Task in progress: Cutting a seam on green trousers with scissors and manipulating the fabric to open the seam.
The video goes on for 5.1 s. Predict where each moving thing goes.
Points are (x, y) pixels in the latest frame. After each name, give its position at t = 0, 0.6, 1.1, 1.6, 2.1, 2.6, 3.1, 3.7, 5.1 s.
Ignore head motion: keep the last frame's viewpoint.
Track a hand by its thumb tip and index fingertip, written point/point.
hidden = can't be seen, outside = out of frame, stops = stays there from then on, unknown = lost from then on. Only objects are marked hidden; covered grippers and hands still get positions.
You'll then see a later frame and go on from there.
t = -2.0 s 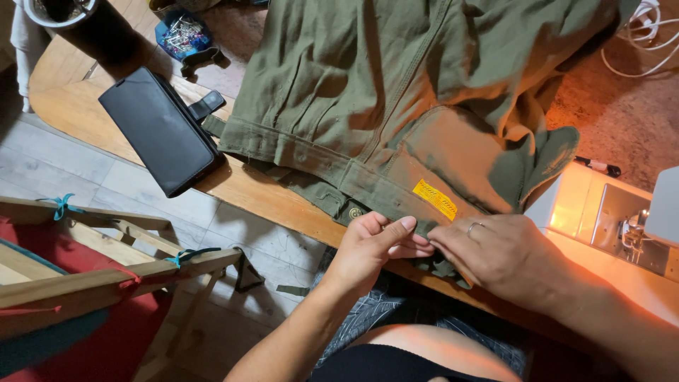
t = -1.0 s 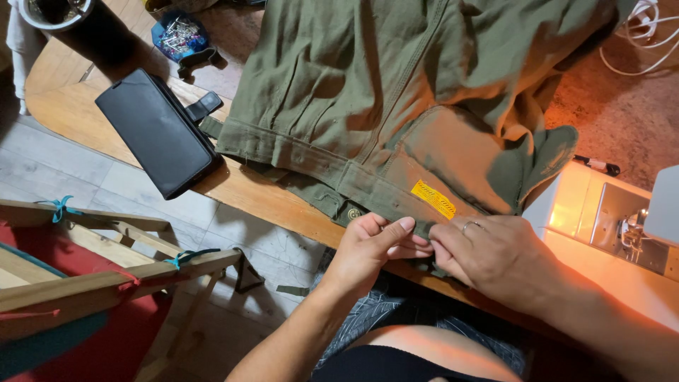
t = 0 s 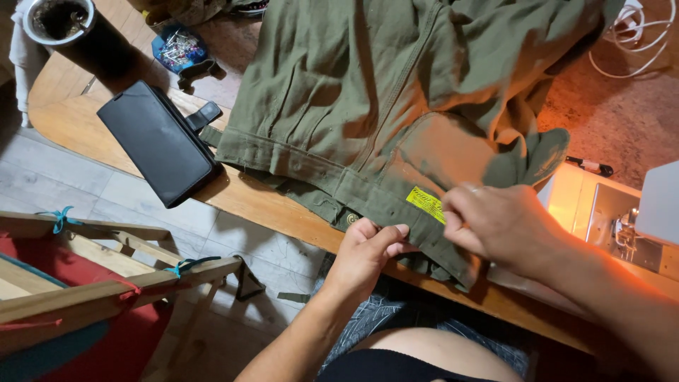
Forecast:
left hand: (410, 226)/(396, 239) (406, 228)/(384, 254) (406, 229)/(394, 253) (407, 232)/(387, 244) (409, 232)/(390, 243) (393, 222)/(380, 221) (342, 212)/(343, 216) (315, 210)/(302, 196) (222, 164)/(223, 114)
right hand: (455, 216)/(458, 219) (451, 230)/(450, 232) (470, 216)/(466, 219) (446, 229)/(447, 223) (444, 225)/(455, 229) (447, 212)/(447, 209) (389, 257)/(392, 250) (346, 341)/(352, 332) (457, 273)/(445, 229)

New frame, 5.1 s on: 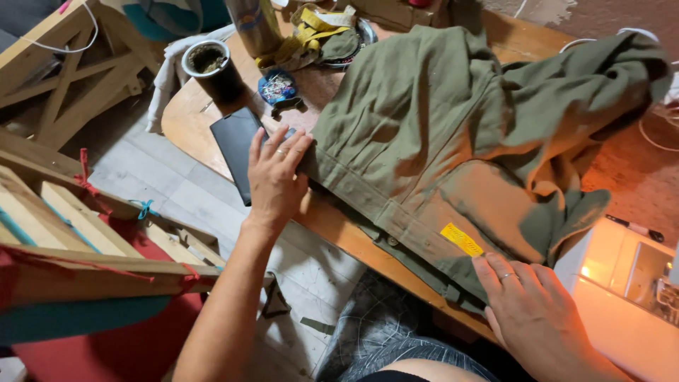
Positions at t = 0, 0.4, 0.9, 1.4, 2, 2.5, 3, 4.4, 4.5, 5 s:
green trousers: (456, 151) (449, 162) (443, 166) (447, 160) (449, 161) (451, 159) (452, 157) (425, 166) (429, 171) (443, 167)
left hand: (298, 176)/(310, 137) (283, 164)/(301, 160) (425, 244)/(418, 237) (454, 268)/(435, 268) (463, 269)/(467, 230) (356, 161)/(323, 154) (305, 130)/(285, 134) outside (320, 27)/(323, 33) (412, 134)/(411, 111)
right hand: (487, 304)/(479, 259) (477, 339)/(468, 307) (477, 264)/(469, 255) (472, 229)/(496, 184) (487, 191)/(478, 187) (400, 186)/(414, 173) (426, 192)/(423, 162) (613, 183)/(621, 146) (571, 194)/(570, 175) (501, 281)/(497, 269)

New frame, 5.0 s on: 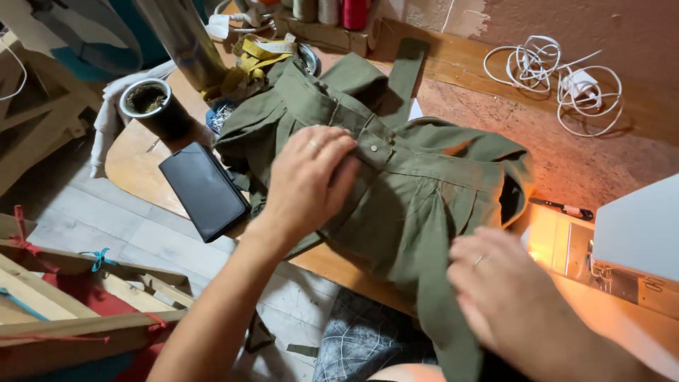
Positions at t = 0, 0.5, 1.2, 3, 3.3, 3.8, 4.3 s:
green trousers: (387, 186) (378, 188) (372, 179) (380, 195) (380, 196) (379, 192) (385, 194)
left hand: (351, 161)/(348, 139) (394, 223)/(380, 211) (423, 200)/(414, 202) (443, 295)/(431, 241) (431, 295)/(398, 254) (417, 213)/(410, 211) (412, 214)/(412, 211)
right hand: (454, 286)/(449, 276) (430, 235)/(420, 219) (424, 340)/(424, 286) (515, 340)/(473, 349) (521, 350)/(497, 363) (516, 364)/(495, 352) (516, 361)/(490, 348)

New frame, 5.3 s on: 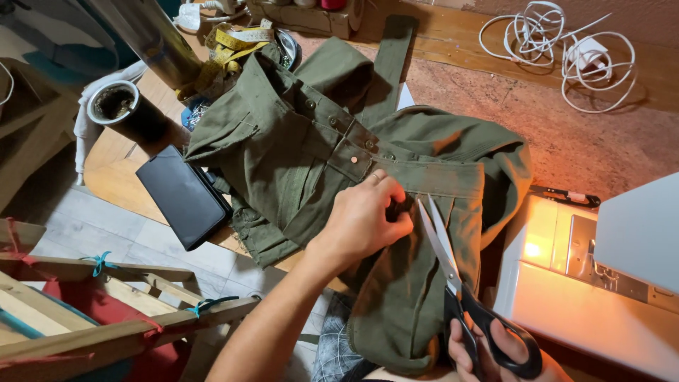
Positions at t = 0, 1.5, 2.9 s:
black-handled scissors: (455, 284) (438, 272) (439, 271)
left hand: (404, 216)/(397, 202) (400, 193)/(403, 199) (384, 178)/(388, 191)
right hand: (494, 322)/(452, 335) (477, 312)/(435, 318) (471, 315)/(438, 320)

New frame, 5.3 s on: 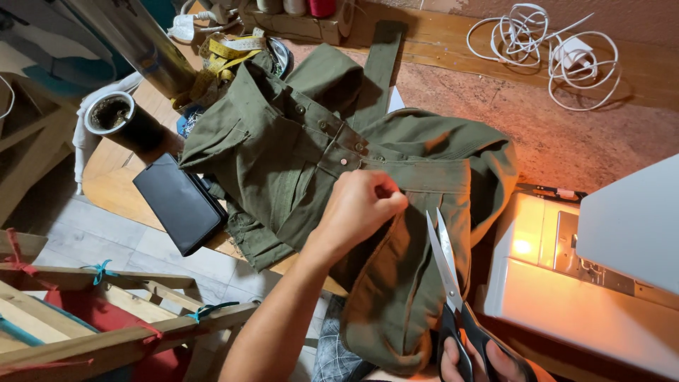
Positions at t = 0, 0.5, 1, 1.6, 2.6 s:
left hand: (400, 200)/(398, 199) (421, 203)/(424, 199) (421, 197)/(415, 197) (395, 194)/(389, 196) (406, 205)/(400, 197)

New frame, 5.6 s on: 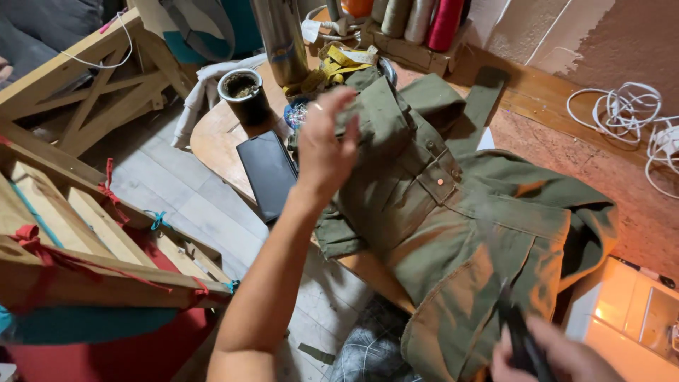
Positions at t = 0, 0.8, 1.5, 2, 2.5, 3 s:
black-handled scissors: hidden (453, 195) (442, 208) (422, 224) (414, 221) (412, 221)
left hand: (358, 119)/(353, 94) (374, 113)/(354, 116) (363, 168)/(357, 170) (373, 154)/(369, 159) (364, 154)/(359, 159) (353, 156)/(352, 158)

